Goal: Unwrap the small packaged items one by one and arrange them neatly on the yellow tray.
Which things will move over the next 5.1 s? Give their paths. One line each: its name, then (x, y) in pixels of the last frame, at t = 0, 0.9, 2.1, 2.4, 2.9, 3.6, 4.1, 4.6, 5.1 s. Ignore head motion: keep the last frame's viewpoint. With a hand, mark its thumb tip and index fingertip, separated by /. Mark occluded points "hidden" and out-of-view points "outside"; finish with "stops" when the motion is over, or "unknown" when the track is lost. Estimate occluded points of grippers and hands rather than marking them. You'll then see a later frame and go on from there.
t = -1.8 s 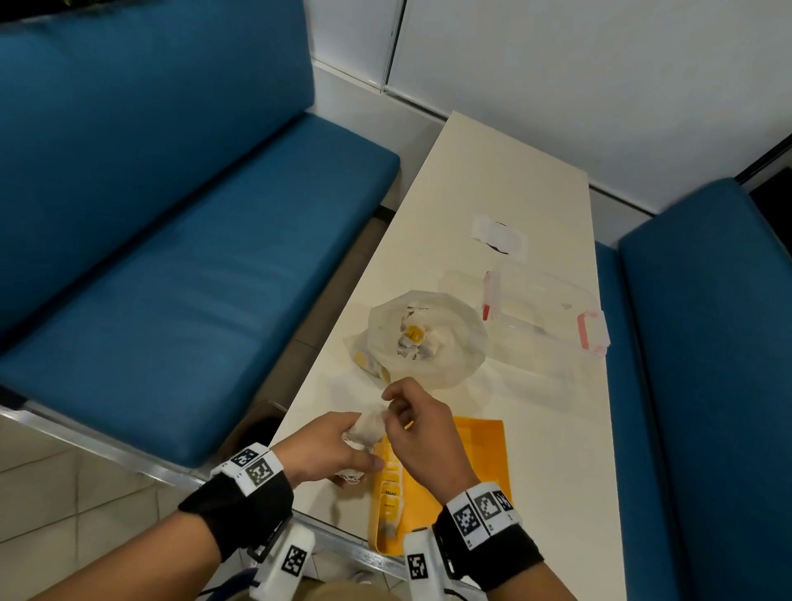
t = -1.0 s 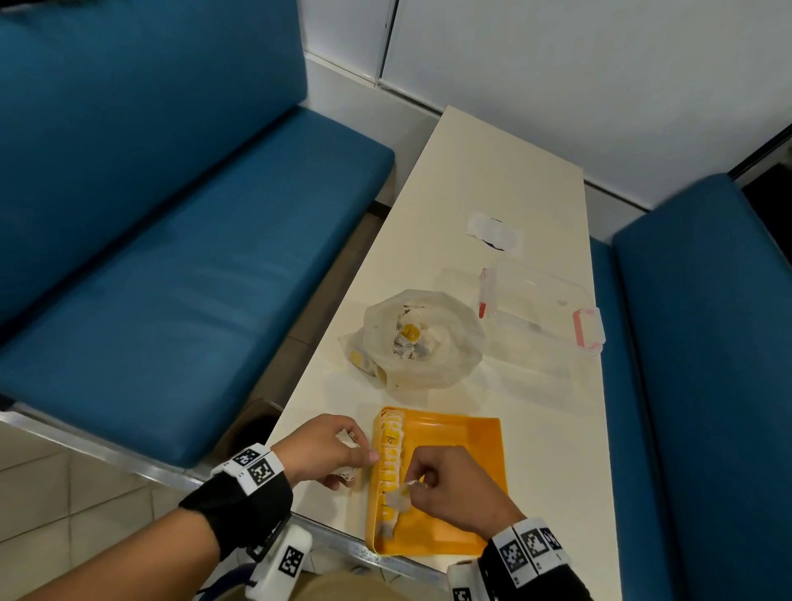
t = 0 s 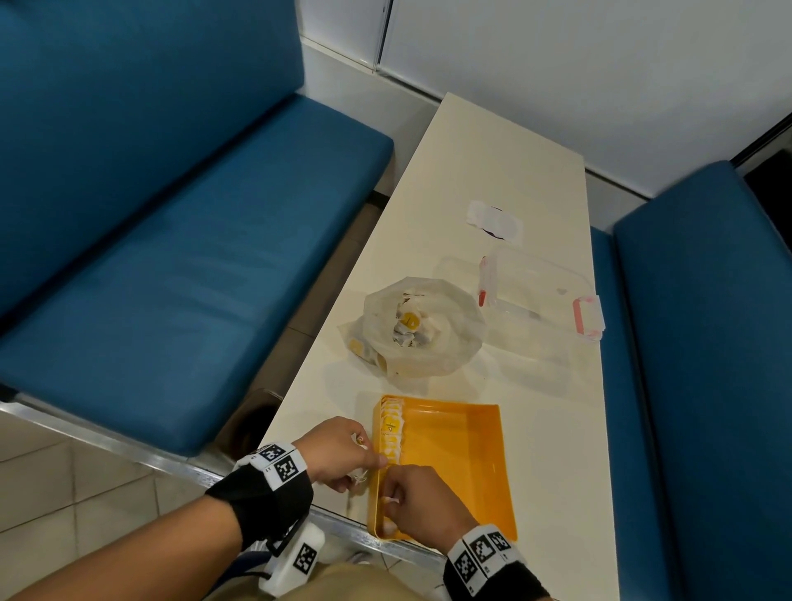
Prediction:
yellow tray: (442, 468) (406, 465) (387, 467) stops
handful of white and yellow packets: (359, 461) (324, 448) (341, 412) (346, 402) (351, 411) (307, 404) (319, 414) (315, 413) (319, 399)
small white packet with yellow label: (387, 525) (334, 521) stops
small white packet with yellow label: hidden hidden hidden (361, 386) (376, 380) (385, 415) (367, 407) stops
left hand: (388, 461)/(369, 456) (351, 454)/(340, 446) (350, 367)/(370, 392) (350, 363)/(374, 388) (368, 389)/(374, 383) (326, 382)/(326, 377) (340, 405)/(334, 396) (340, 407)/(335, 397) (335, 377)/(334, 371)
right hand: (389, 503)/(383, 497) (434, 437)/(435, 441) (351, 421)/(344, 407) (372, 395)/(371, 395) (378, 380)/(378, 372) (397, 404)/(385, 407) (383, 399)/(376, 402) (375, 388)/(381, 389) (375, 394)/(380, 390)

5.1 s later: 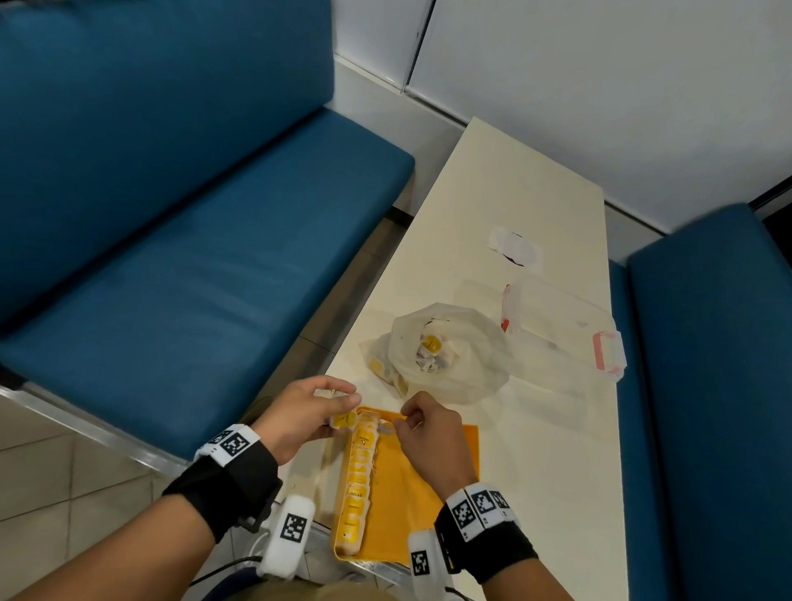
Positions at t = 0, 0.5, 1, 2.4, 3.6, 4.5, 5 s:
handful of white and yellow packets: (342, 419) (353, 418) (348, 419) (341, 408) (337, 408) (370, 429) (377, 425)
small white packet with yellow label: hidden (363, 413) (374, 410) (401, 472) (386, 438) hidden hidden
left hand: (360, 398)/(358, 391) (369, 385)/(374, 384) (363, 389)/(369, 388) (365, 413)/(364, 400) (358, 401)/(358, 398) (378, 379)/(399, 380) (381, 421)/(397, 402)
right hand: (397, 417)/(402, 414) (367, 416)/(377, 404) (385, 408)/(390, 410) (411, 470)/(406, 465) (388, 427)/(398, 445) (383, 416)/(394, 405) (397, 397)/(404, 397)

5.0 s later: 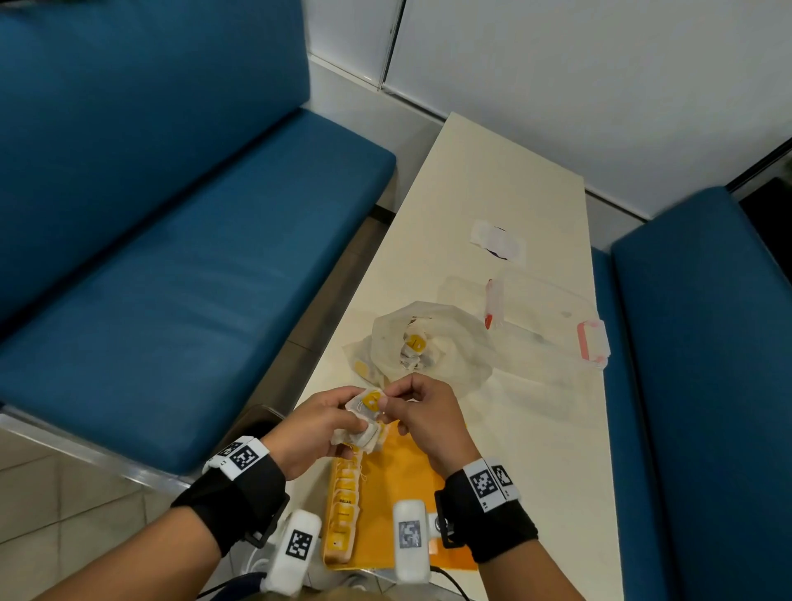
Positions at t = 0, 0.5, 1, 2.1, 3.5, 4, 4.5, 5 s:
handful of white and yellow packets: (361, 429) (346, 424) (351, 418) (322, 423) (350, 434) (355, 431) (358, 429) (354, 423)
small white packet with yellow label: (370, 401) (386, 413) (385, 419) (374, 445) hidden hidden hidden (374, 444)
small white packet with yellow label: hidden hidden hidden hidden hidden (371, 441) (382, 418) (405, 405)
left hand: (365, 425)/(381, 405) (362, 397)/(370, 400) (386, 428)/(381, 423) (349, 431)/(347, 406) (345, 376)/(373, 408) (353, 381)/(382, 409) (378, 427)/(385, 412) (373, 410)/(378, 401)
right hand: (380, 399)/(387, 398) (396, 405)/(402, 405) (393, 412)/(395, 408) (377, 446)/(379, 448) (344, 450)/(346, 405) (351, 433)/(356, 426) (395, 406)/(384, 403) (412, 401)/(414, 402)

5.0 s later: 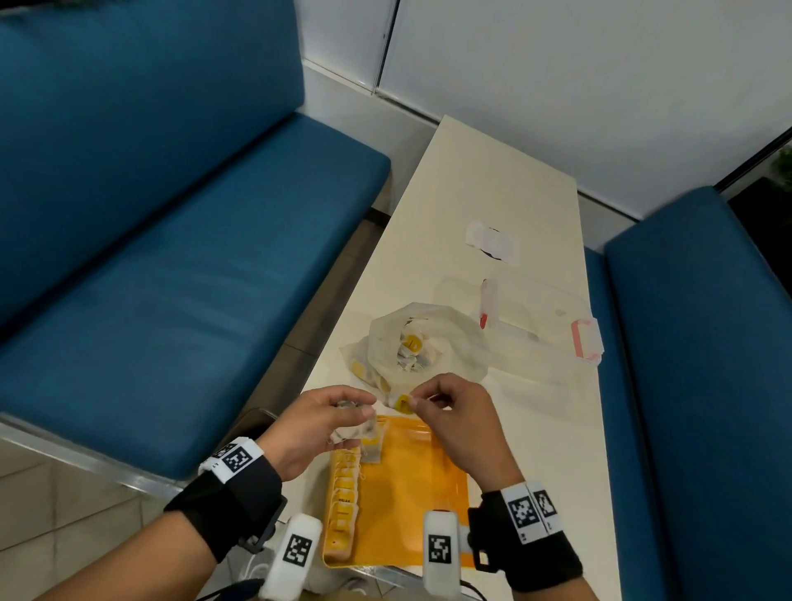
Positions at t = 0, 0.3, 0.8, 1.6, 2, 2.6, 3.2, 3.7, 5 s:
handful of white and yellow packets: (353, 423) (358, 419) hidden hidden (318, 426) (314, 428) (341, 427) (341, 432) (318, 425)
small white packet with yellow label: (402, 401) (405, 425) (399, 420) (383, 468) (371, 458) (371, 448) stops
small white packet with yellow label: hidden hidden hidden hidden hidden hidden hidden (364, 420) (369, 467)
left hand: (371, 409)/(376, 400) (384, 419)/(387, 401) (394, 430)/(394, 424) (342, 419)/(342, 409) (344, 441)/(337, 416) (321, 392)/(333, 395) (334, 382)/(361, 398) (350, 418)/(370, 403) (345, 444)/(341, 416)
right hand: (409, 400)/(411, 400) (413, 414)/(407, 414) (407, 410)/(402, 401) (386, 467)/(390, 469) (380, 453)/(379, 454) (385, 437)/(388, 434) (337, 447)/(344, 416) (371, 416)/(368, 414) (375, 455)/(384, 453)

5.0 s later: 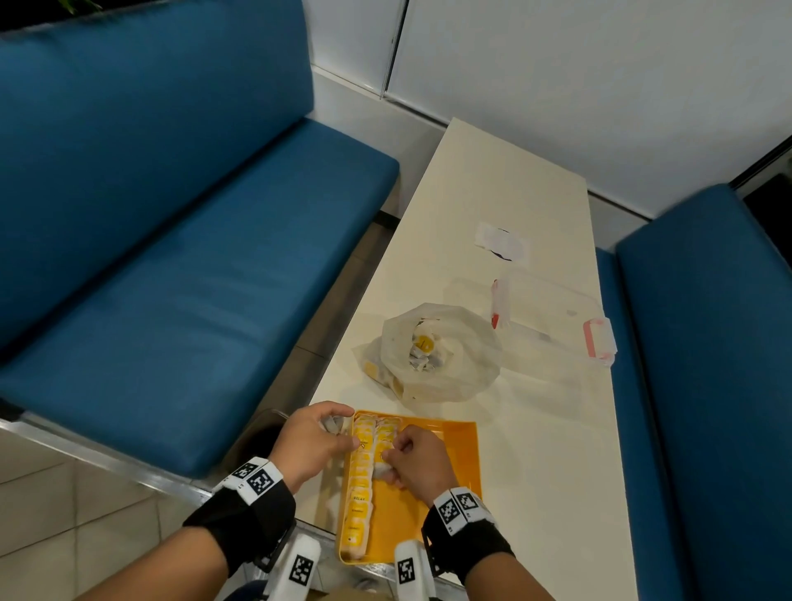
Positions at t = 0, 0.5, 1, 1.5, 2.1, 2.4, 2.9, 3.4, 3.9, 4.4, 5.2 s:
handful of white and yellow packets: (333, 424) (321, 419) (352, 411) (356, 408) (346, 417) (330, 422) (333, 429) (318, 413) hidden hidden hidden
small white packet with yellow label: hidden hidden (359, 411) (386, 417) (393, 417) (392, 472) (383, 474) (383, 466) stops
small white packet with yellow label: hidden hidden hidden hidden hidden hidden hidden hidden (373, 417) (387, 421) (401, 414)
left hand: (359, 442)/(355, 415) (322, 382)/(341, 390) (336, 376)/(372, 393) (372, 413)/(378, 392) (378, 421)/(380, 420) (357, 427)/(352, 410) (360, 443)/(353, 413) (331, 409)/(340, 394) (356, 409)/(378, 385) (376, 408)/(372, 412) (397, 422)/(399, 422)
right hand: (388, 454)/(397, 452) (371, 435)/(377, 426) (347, 442)/(342, 436) (398, 409)/(395, 413) (399, 419)/(399, 421) (395, 472)/(400, 473) (389, 469)/(397, 465) (386, 437)/(393, 429) (387, 407)/(375, 401) (388, 425)/(390, 408) (406, 412)/(411, 411)

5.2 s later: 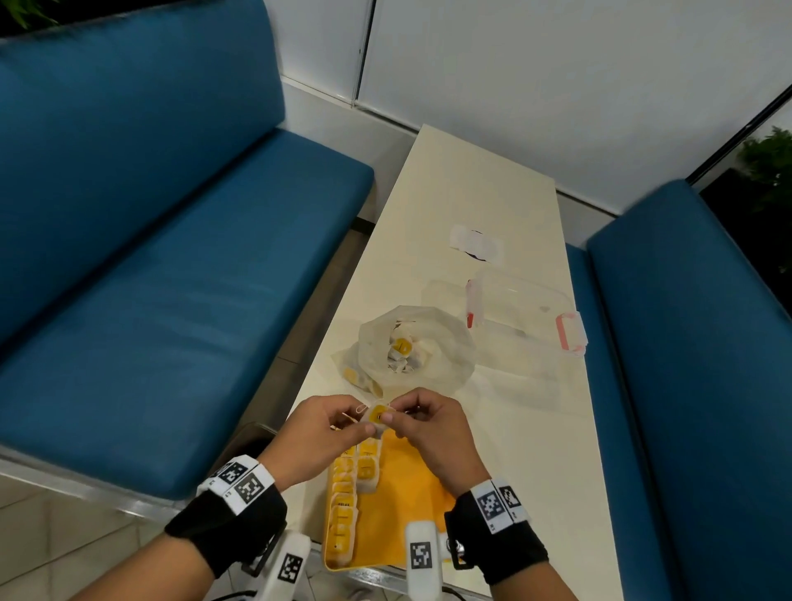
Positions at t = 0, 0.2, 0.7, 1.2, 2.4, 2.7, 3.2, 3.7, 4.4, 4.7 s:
translucent plastic bag: (413, 353) (413, 353) (413, 353) (413, 353) (403, 357) (402, 362) (403, 370) (407, 371) (421, 365) (416, 360)
small white packet with yellow label: (379, 416) (382, 419) (381, 492) (368, 488) (371, 477) stops
clump of white and yellow packets: (402, 352) (402, 352) (402, 352) (402, 352) (402, 352) (406, 356) (408, 361) (409, 360) (418, 342) (409, 326)
left hand: (376, 425)/(378, 424) (363, 418)/(365, 405) (350, 458)/(337, 416) (347, 458)/(338, 421) (370, 359)/(394, 309) (391, 373)/(400, 347) (387, 361)/(392, 354) (389, 368)/(402, 355) (412, 342)/(427, 335) (414, 333)/(422, 315)
right hand: (384, 414)/(389, 413) (391, 415)/(395, 417) (387, 491)/(388, 481) (374, 485)/(379, 475) (451, 372)/(448, 369) (438, 373)/(436, 374) (444, 365)/(442, 370) (451, 363)/(450, 370) (468, 360)/(466, 362) (465, 357)/(467, 358)

